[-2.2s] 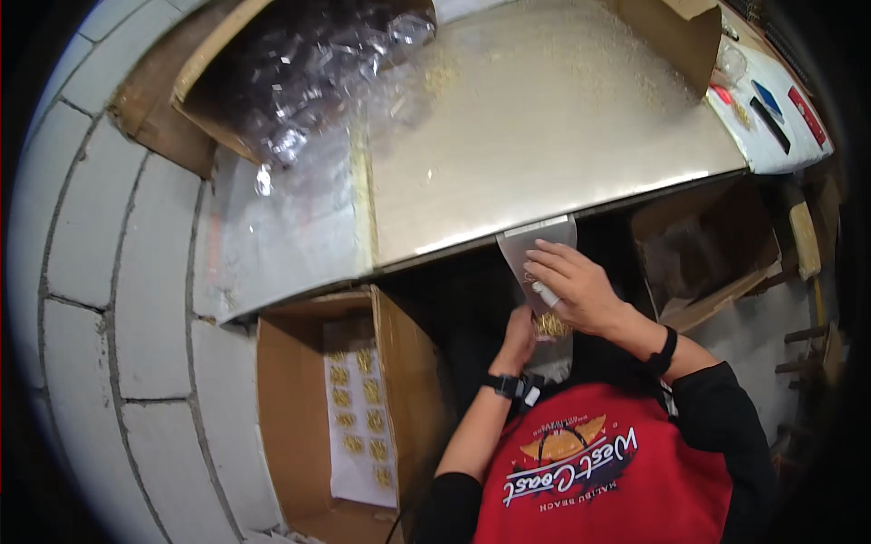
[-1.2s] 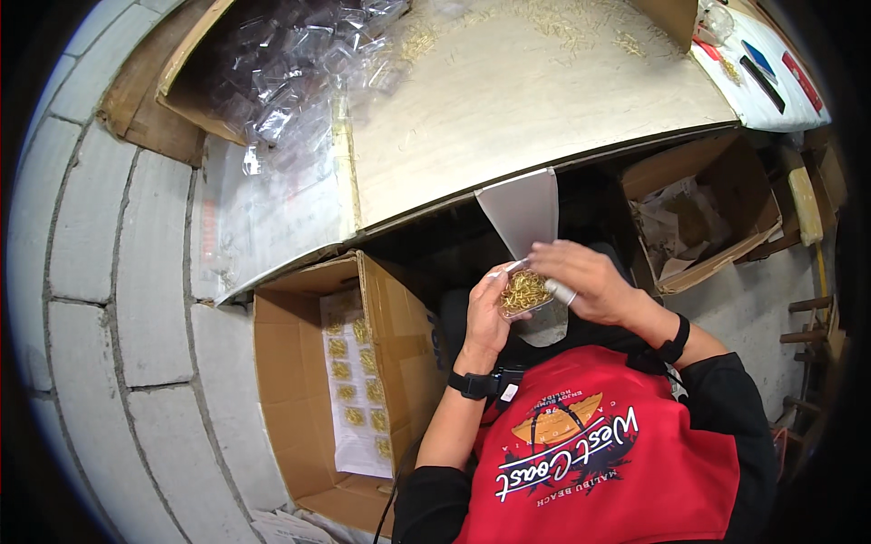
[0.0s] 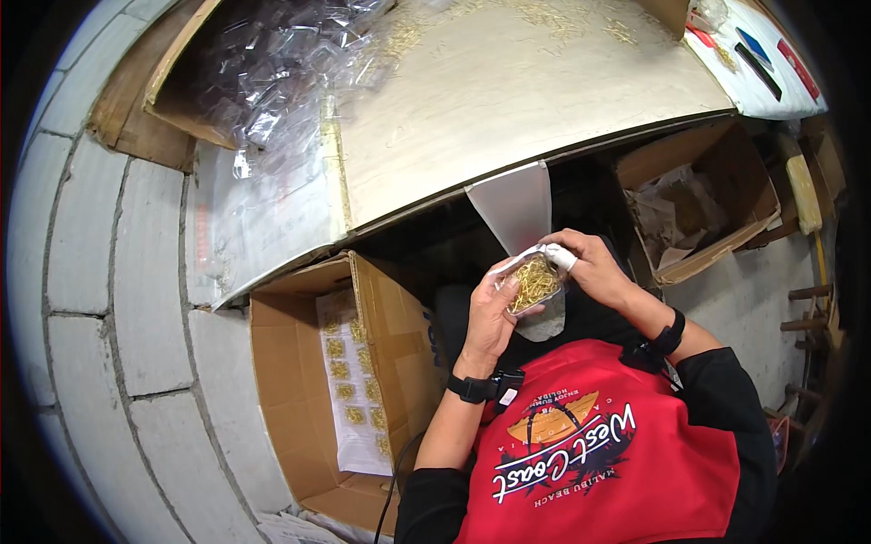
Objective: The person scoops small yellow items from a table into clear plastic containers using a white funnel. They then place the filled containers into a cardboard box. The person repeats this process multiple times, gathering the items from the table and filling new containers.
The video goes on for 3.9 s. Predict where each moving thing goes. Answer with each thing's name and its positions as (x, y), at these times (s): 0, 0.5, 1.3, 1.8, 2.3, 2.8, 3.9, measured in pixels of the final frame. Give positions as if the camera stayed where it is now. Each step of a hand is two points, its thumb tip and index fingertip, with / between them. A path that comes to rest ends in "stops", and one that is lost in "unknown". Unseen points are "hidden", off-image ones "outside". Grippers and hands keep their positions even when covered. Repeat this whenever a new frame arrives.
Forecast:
clear plastic container: (531, 282) (527, 279) (330, 337) (410, 456) (456, 466) hidden hidden
pile of gold paper clips: (547, 19) (547, 19) (547, 19) (547, 19) (547, 19) (547, 19) (517, 98)
left hand: (513, 278)/(522, 260) (517, 284)/(521, 255) (302, 343)/(312, 329) (397, 457)/(399, 455) (443, 475)/(443, 476) (348, 423)/(350, 426) (380, 97)/(380, 89)
right hand: (550, 257)/(540, 249) (548, 261)/(542, 245) (539, 247)/(524, 216) (544, 229)/(528, 208) (526, 254)/(505, 237) (549, 117)/(529, 86) (561, 117)/(545, 82)

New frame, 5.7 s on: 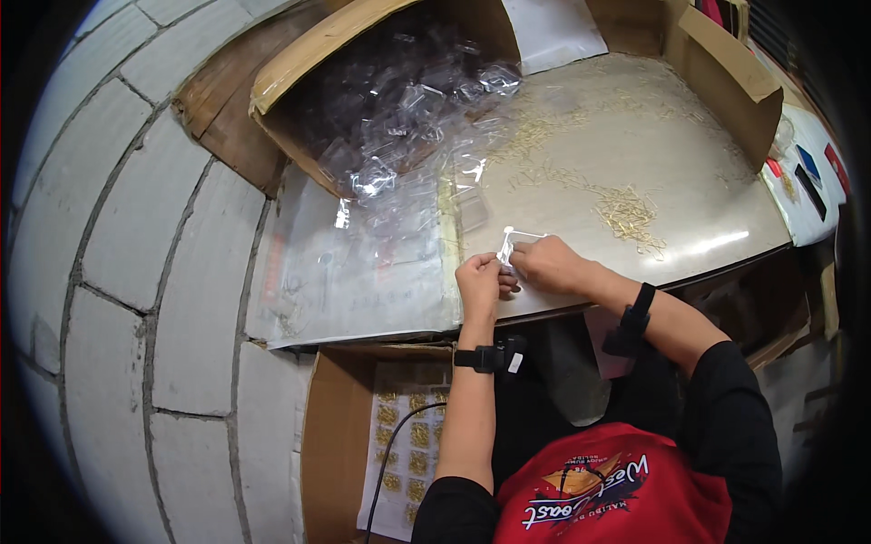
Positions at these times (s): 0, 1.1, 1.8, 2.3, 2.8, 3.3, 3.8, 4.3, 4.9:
clear plastic container: (517, 252) (566, 401) (604, 391) (583, 400) (579, 406) (577, 394) (588, 393) (606, 385) (604, 408)
pile of gold paper clips: (627, 216) (594, 234) (619, 394) hidden hidden hidden hidden hidden hidden
left hand: (499, 262)/(502, 259) (551, 382)/(561, 379) (583, 367)/(601, 369) (572, 370)/(587, 372) (571, 379)/(584, 380) (573, 385)/(576, 380) (571, 373)/(588, 377) (591, 365)/(603, 364) (591, 381)/(607, 390)
right hand: (526, 271)/(521, 262) (581, 230)/(574, 201) (645, 353)/(630, 335) (592, 400)/(591, 391) (589, 407)/(587, 399) (587, 176)/(576, 158) (583, 267)/(563, 238) (580, 286)/(560, 267) (658, 381)/(649, 370)

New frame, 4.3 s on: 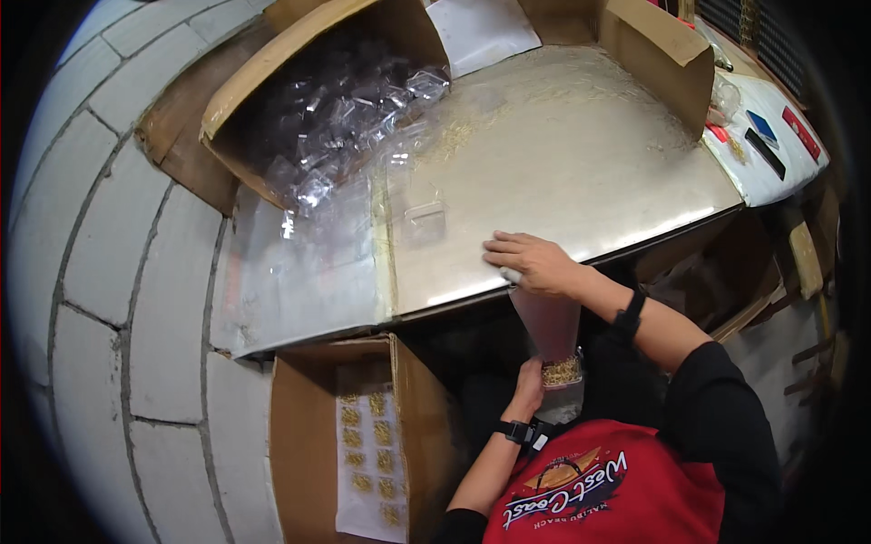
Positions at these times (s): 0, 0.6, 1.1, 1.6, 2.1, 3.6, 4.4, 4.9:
clear plastic container: (561, 370) (559, 392) (551, 382) (554, 376) (526, 388) (547, 393) (430, 398) (363, 497)
left hand: (542, 351)/(555, 349) (541, 367)/(561, 375) (530, 356)/(551, 356) (534, 357)/(546, 353) (502, 371)/(520, 372) (533, 370)/(545, 370) (385, 381)/(419, 377) (345, 498)/(352, 494)
right hand: (510, 272)/(487, 255) (607, 360)/(595, 349) (574, 389)/(556, 374) (580, 375)/(566, 355) (683, 186)/(684, 166) (575, 388)/(553, 372) (565, 357)/(545, 342) (573, 298)/(554, 284)

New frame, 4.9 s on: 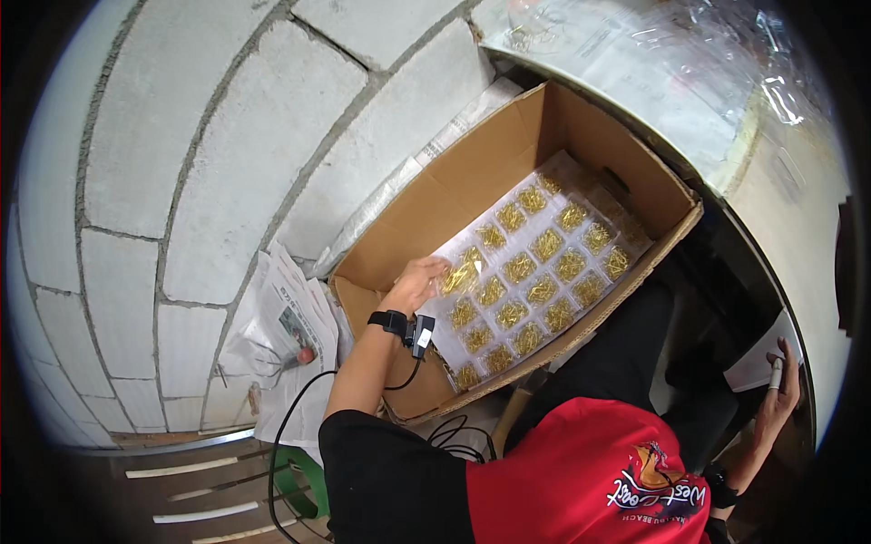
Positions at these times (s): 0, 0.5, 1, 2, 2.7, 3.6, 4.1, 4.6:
clear plastic container: (459, 277) (438, 351) hidden hidden hidden hidden hidden hidden
clear plastic container: hidden hidden hidden hidden (763, 130) (756, 115) (753, 113) (734, 166)
left hand: (443, 263)/(450, 265) (430, 339)/(433, 342) (431, 304)/(431, 306) (760, 142)/(750, 127) (759, 169)/(750, 156) (743, 147)/(747, 138) (744, 129)/(744, 120) (738, 153)/(741, 146)
right hand: (780, 364)/(786, 339) (774, 343)/(772, 315) (757, 363)/(759, 323) unknown

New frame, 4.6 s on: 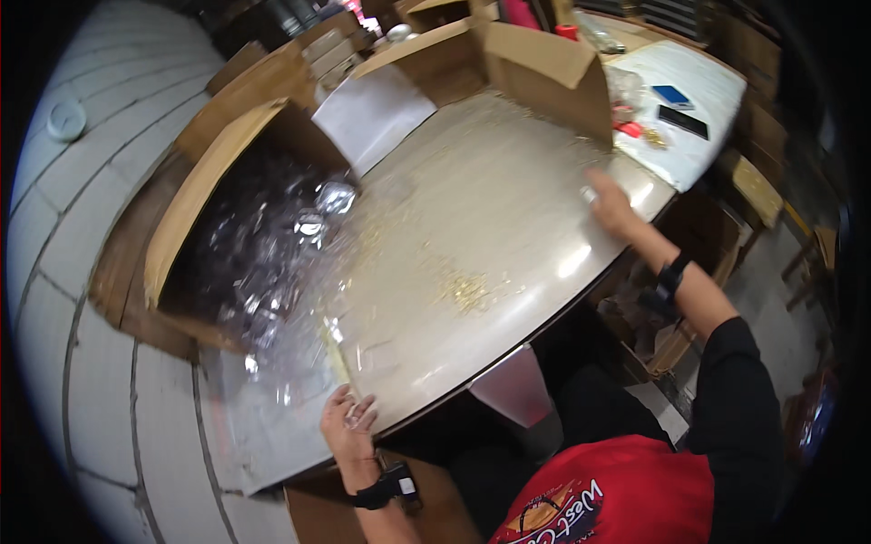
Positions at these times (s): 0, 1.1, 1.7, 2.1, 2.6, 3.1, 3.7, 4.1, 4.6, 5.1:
clear plastic container: (355, 405) (545, 423) (549, 430) (536, 438) (524, 427) (547, 420) (553, 431) (532, 444) (525, 439) (525, 440)
pile of gold paper clips: (465, 291) (529, 422) (547, 429) hidden hidden hidden hidden hidden hidden hidden
left hand: (345, 403)/(344, 388) (516, 412)/(535, 401) (522, 414)/(539, 407) (526, 428)/(530, 423) (520, 419)/(521, 414) (517, 411)/(535, 404) (524, 417)/(543, 409) (515, 433)/(527, 425) (495, 439)/(511, 422) (498, 440)/(511, 420)
right hand: (593, 199)/(587, 174) (519, 390)/(498, 371) (564, 424)/(540, 420) (425, 287)/(410, 277) (457, 321)/(436, 294) (464, 332)/(449, 309) (575, 401)/(561, 397) (564, 444)/(533, 450) (552, 423)/(530, 399) (536, 452)/(510, 416)

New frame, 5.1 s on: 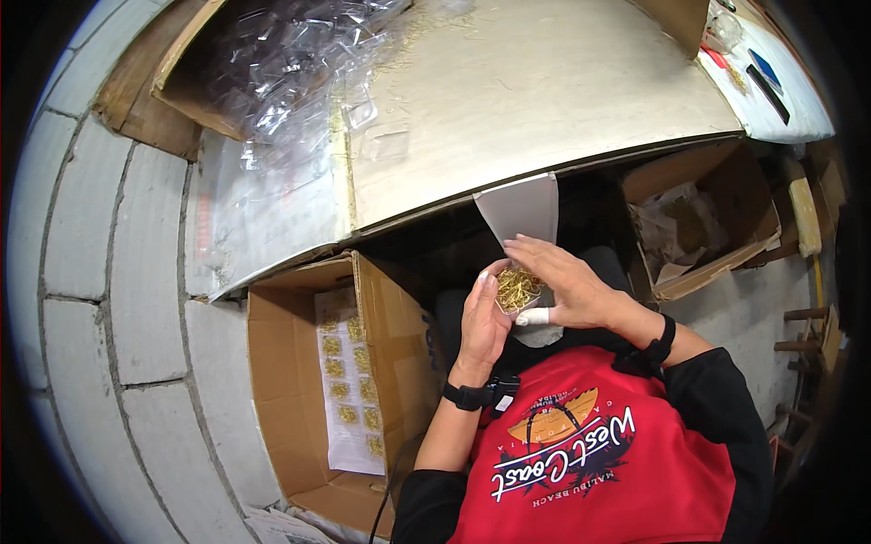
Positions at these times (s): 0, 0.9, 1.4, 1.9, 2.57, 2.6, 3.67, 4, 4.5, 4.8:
clear plastic container: (517, 287) (512, 288) (278, 383) (374, 469) hidden hidden hidden hidden hidden hidden
clear plastic container: (388, 146) (388, 146) (388, 146) (388, 146) (388, 146) (388, 146) (388, 146) (393, 178) (415, 239) (479, 344)
pile of gold paper clips: hidden hidden hidden hidden hidden hidden (439, 87) (496, 117) (488, 120) (498, 160)
left hand: (488, 276)/(508, 260) (474, 268)/(504, 262) (253, 387)/(262, 375) (361, 468)/(365, 466) (312, 401)/(315, 399) (302, 393)/(305, 391) (355, 170)/(345, 173) (383, 174)/(369, 165) (397, 214)/(395, 212) (471, 340)/(469, 328)
right hand: (524, 306)/(512, 248) (528, 269)/(522, 239) (567, 224)/(555, 204) (539, 190)/(520, 169) (493, 122)/(479, 107) (495, 103)/(481, 90) (447, 93)/(430, 71) (484, 135)/(469, 102) (486, 124)/(490, 87) (478, 130)/(461, 104)

